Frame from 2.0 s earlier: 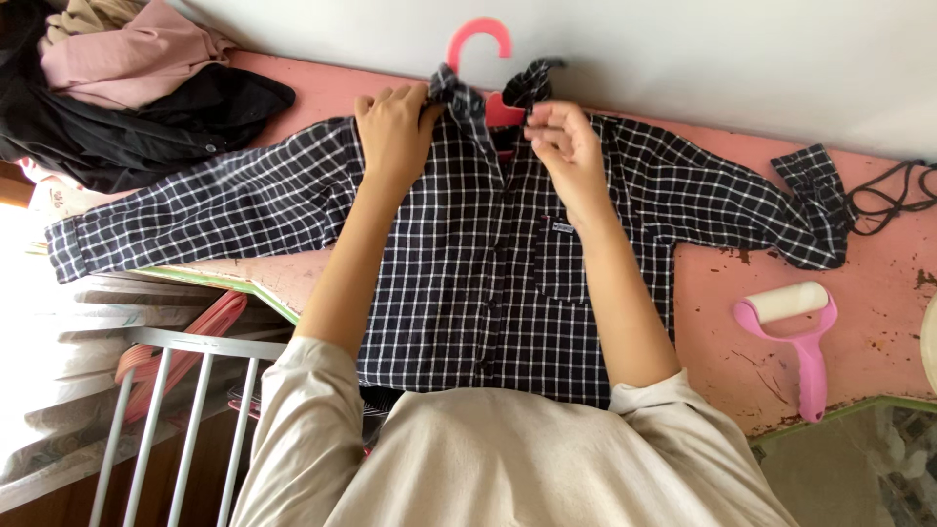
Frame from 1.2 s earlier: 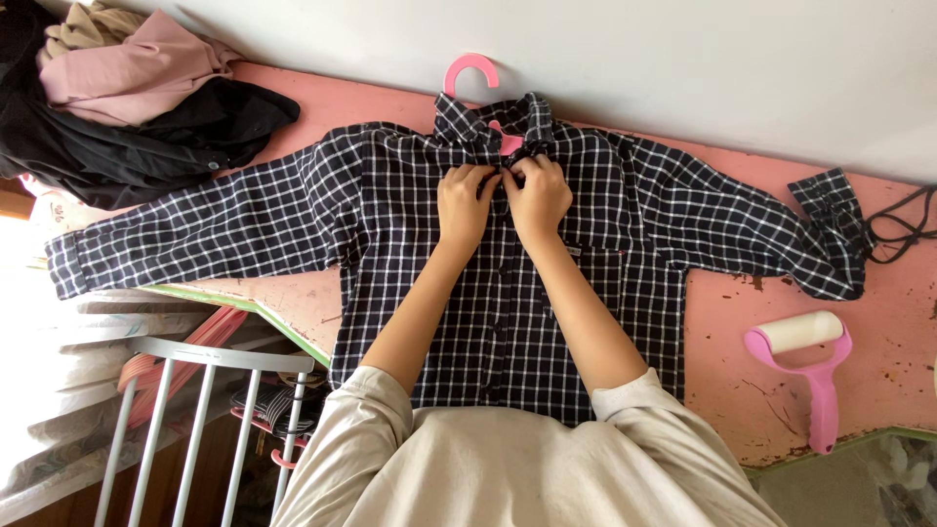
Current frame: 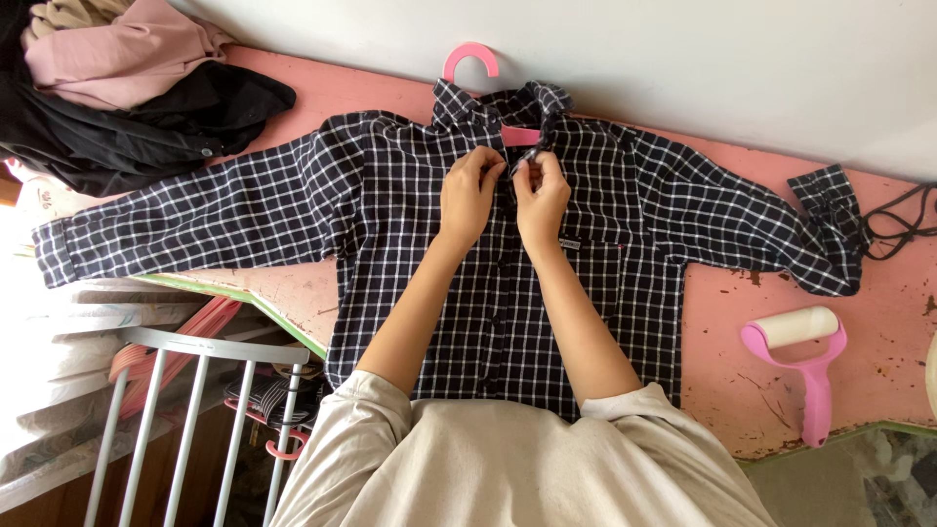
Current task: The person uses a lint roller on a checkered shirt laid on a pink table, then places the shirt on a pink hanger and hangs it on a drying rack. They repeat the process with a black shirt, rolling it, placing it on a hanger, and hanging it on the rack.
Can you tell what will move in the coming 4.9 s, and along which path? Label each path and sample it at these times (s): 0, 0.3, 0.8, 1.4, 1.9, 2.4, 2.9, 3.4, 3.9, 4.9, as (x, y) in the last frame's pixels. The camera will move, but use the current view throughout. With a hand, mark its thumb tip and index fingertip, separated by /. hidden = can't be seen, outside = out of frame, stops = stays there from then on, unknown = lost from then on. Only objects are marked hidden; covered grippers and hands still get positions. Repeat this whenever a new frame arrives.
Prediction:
black and white checkered shirt: (501, 263) (501, 262) (501, 264) (502, 264) (503, 264) (503, 264) (503, 263) (498, 261) (482, 266) (462, 389)
pink plastic hanger: (509, 129) (509, 129) (509, 129) (509, 129) (509, 129) (509, 129) (509, 129) (509, 129) (462, 138) (437, 364)
left hand: (501, 162)/(495, 162) (502, 162)/(498, 159) (504, 157)/(501, 155) (503, 162)/(500, 158) (506, 162)/(502, 157) (505, 162)/(505, 159) (498, 166)/(495, 167) (410, 135)/(360, 97) (387, 187)/(354, 203) (371, 327)/(334, 322)
right hand: (520, 160)/(522, 165) (522, 160)/(519, 160) (547, 134)/(541, 142) (511, 172)/(512, 157) (523, 159)/(524, 157) (513, 165)/(522, 155) (505, 173)/(511, 172) (598, 187)/(603, 180) (582, 234)/(594, 216) (464, 316)/(462, 276)

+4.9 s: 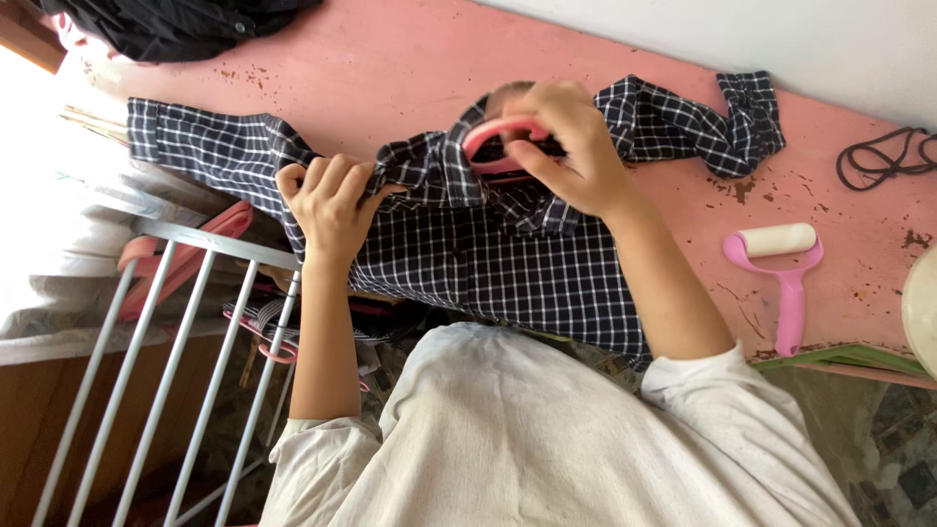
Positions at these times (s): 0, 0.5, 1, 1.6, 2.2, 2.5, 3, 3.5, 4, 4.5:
black and white checkered shirt: (490, 242) (531, 330) (623, 418) (455, 480) outside outside outside outside outside outside
pink plastic hanger: (495, 146) (513, 190) (508, 291) (344, 470) outside outside outside outside outside (306, 511)
left hand: (402, 185)/(367, 175) (314, 236)/(296, 197) (426, 307)/(403, 318) (322, 503)/outside outside outside outside outside outside outside
right hand: (506, 148)/(506, 113) (519, 149)/(524, 152) (527, 239)/(510, 192) (545, 248)/(553, 244) (397, 475)/(392, 459) outside outside outside (315, 484)/(328, 489) (313, 445)/(321, 455)

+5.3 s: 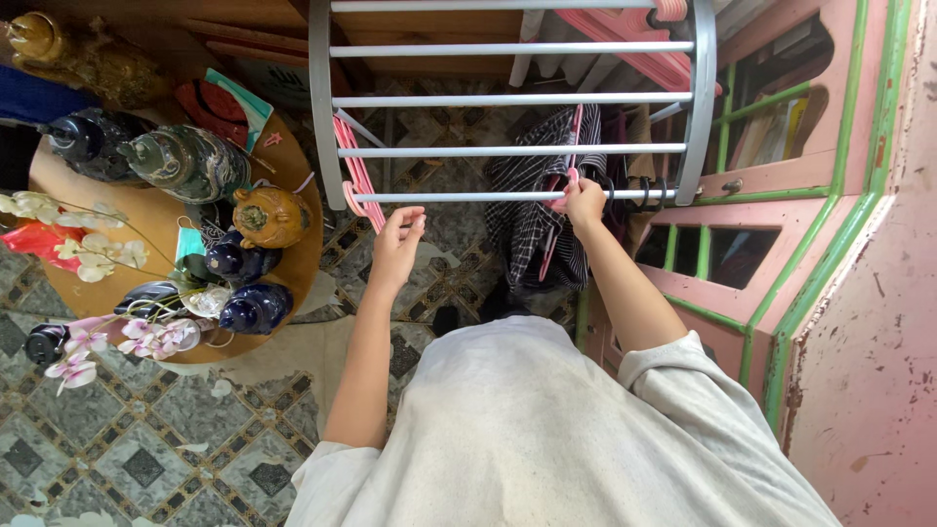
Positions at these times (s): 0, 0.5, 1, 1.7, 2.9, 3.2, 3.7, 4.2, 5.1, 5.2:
black and white checkered shirt: (527, 227) (511, 227) outside stops
pink plastic hanger: (561, 205) (541, 227) (554, 119) stops
left hand: (422, 219)/(422, 212) (425, 224)/(425, 214) (419, 226)/(420, 217) (419, 230)/(421, 220) (675, 255)/(683, 234) (820, 266)/(835, 247) (929, 185)/outside outside outside outside
right hand: (572, 178)/(565, 194) (545, 206)/(551, 192) (565, 217)/(567, 198) (583, 237)/(586, 223) outside outside outside outside outside outside

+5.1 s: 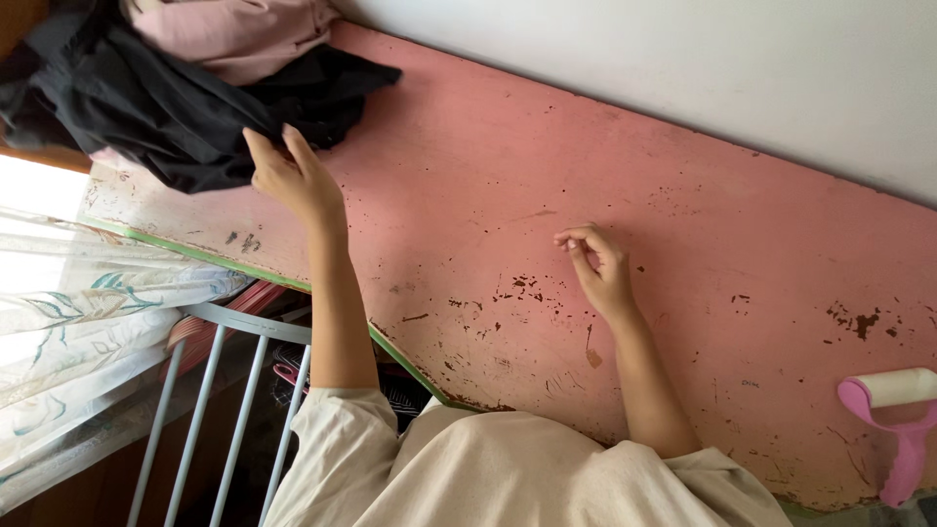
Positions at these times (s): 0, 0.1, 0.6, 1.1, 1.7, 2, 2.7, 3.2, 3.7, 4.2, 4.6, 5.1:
black button-up shirt: (198, 110) (215, 132) (417, 213) (633, 247) (616, 232) (636, 231) (681, 263) (648, 222) (678, 258) (639, 255) (662, 269) (649, 265)
dusty pink garment: (234, 32) (234, 32) (234, 32) (241, 168) (382, 167) stops
left hand: (287, 131)/(275, 132) (324, 137)/(291, 124) (541, 283)/(544, 264) (343, 203)/(282, 172) (424, 180)/(369, 163) (515, 236)/(500, 238) (404, 182)/(398, 170) (453, 257)/(414, 248) (365, 234)/(371, 219) (450, 282)/(427, 273) (493, 294)/(441, 299) (421, 236)/(428, 249)
right hand: (569, 242)/(559, 242) (544, 235)/(539, 229) (581, 232)/(580, 216) (812, 277)/(823, 277) (764, 264)/(828, 262) (836, 281)/(839, 268) outside (753, 369)/(808, 347) outside/(927, 334) (854, 307)/(860, 319) outside (817, 362)/(830, 374)

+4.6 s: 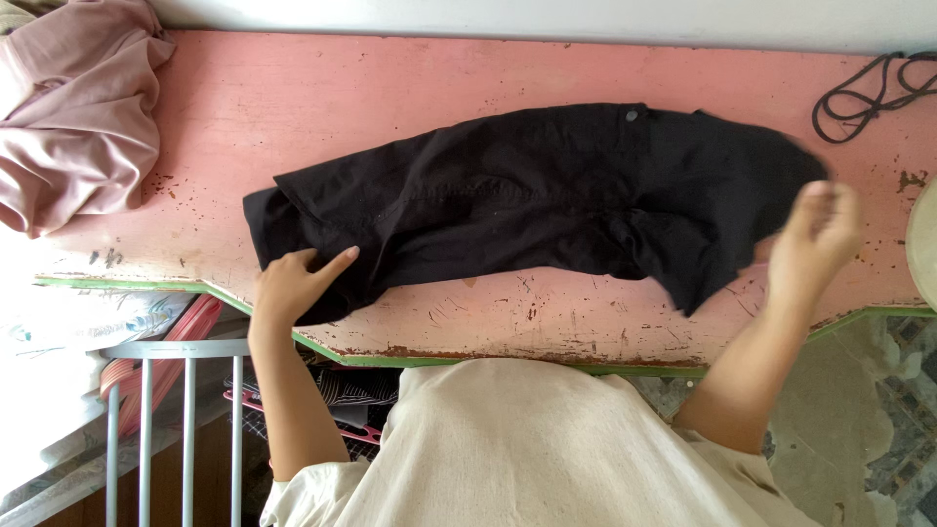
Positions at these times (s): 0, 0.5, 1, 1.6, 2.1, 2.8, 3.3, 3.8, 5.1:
black button-up shirt: (505, 198) (494, 196) (458, 200) (495, 246) (468, 60) (469, 191) (461, 205) (469, 221) (511, 224)
left hand: (356, 256)/(319, 273) (250, 210)/(261, 221) (212, 199)/(211, 196) (166, 185)/(173, 183) outside (299, 266)/(287, 273) (247, 325)/(248, 323) (250, 182)/(239, 177) (252, 136)/(244, 172)
right hand: (819, 184)/(806, 194) (689, 257)/(710, 267) (722, 211)/(733, 235) (869, 167)/(873, 146) outside (674, 228)/(699, 216) (697, 270)/(691, 251) (672, 120)/(697, 86) (796, 118)/(801, 107)

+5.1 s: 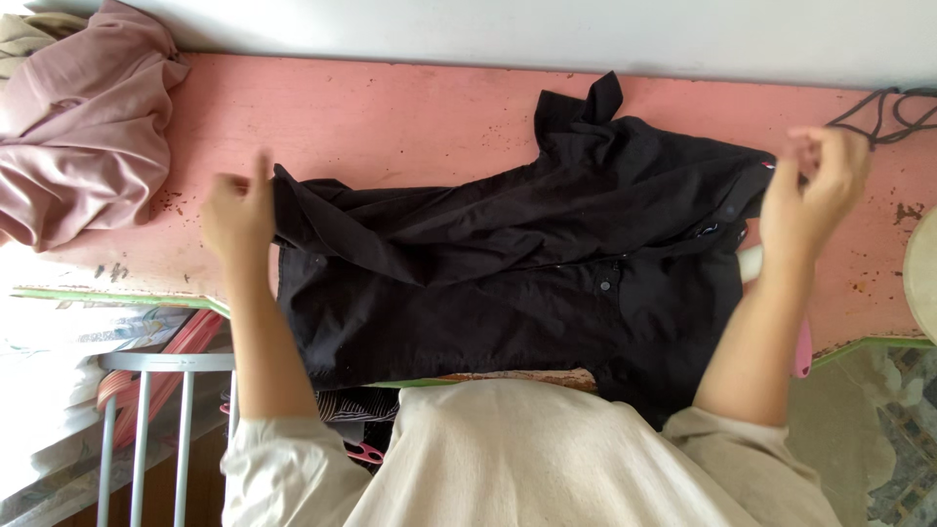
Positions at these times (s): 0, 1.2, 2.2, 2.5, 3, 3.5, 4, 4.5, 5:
black button-up shirt: (512, 256) (519, 254) (516, 246) (519, 237) (521, 238) (524, 247) (518, 249) (506, 238) (500, 208)
pink lint roller: (776, 293) (776, 293) (777, 356) (786, 304) (832, 146) (810, 118) (880, 115) stops
left hand: (265, 166)/(255, 199) (343, 195)/(317, 201) (287, 180)/(296, 185) (290, 174)/(299, 184) (302, 183)/(308, 190) (309, 186)/(312, 184) (287, 213)/(288, 219) (217, 193)/(204, 196) (174, 148)/(156, 137)
right hand: (788, 165)/(793, 155) (658, 121)/(695, 117) (793, 327)/(873, 348) (758, 304)/(836, 292) (792, 177)/(835, 143) (753, 160)/(786, 121) (699, 125)/(727, 116) (628, 133)/(645, 123) (866, 55)/(893, 32)

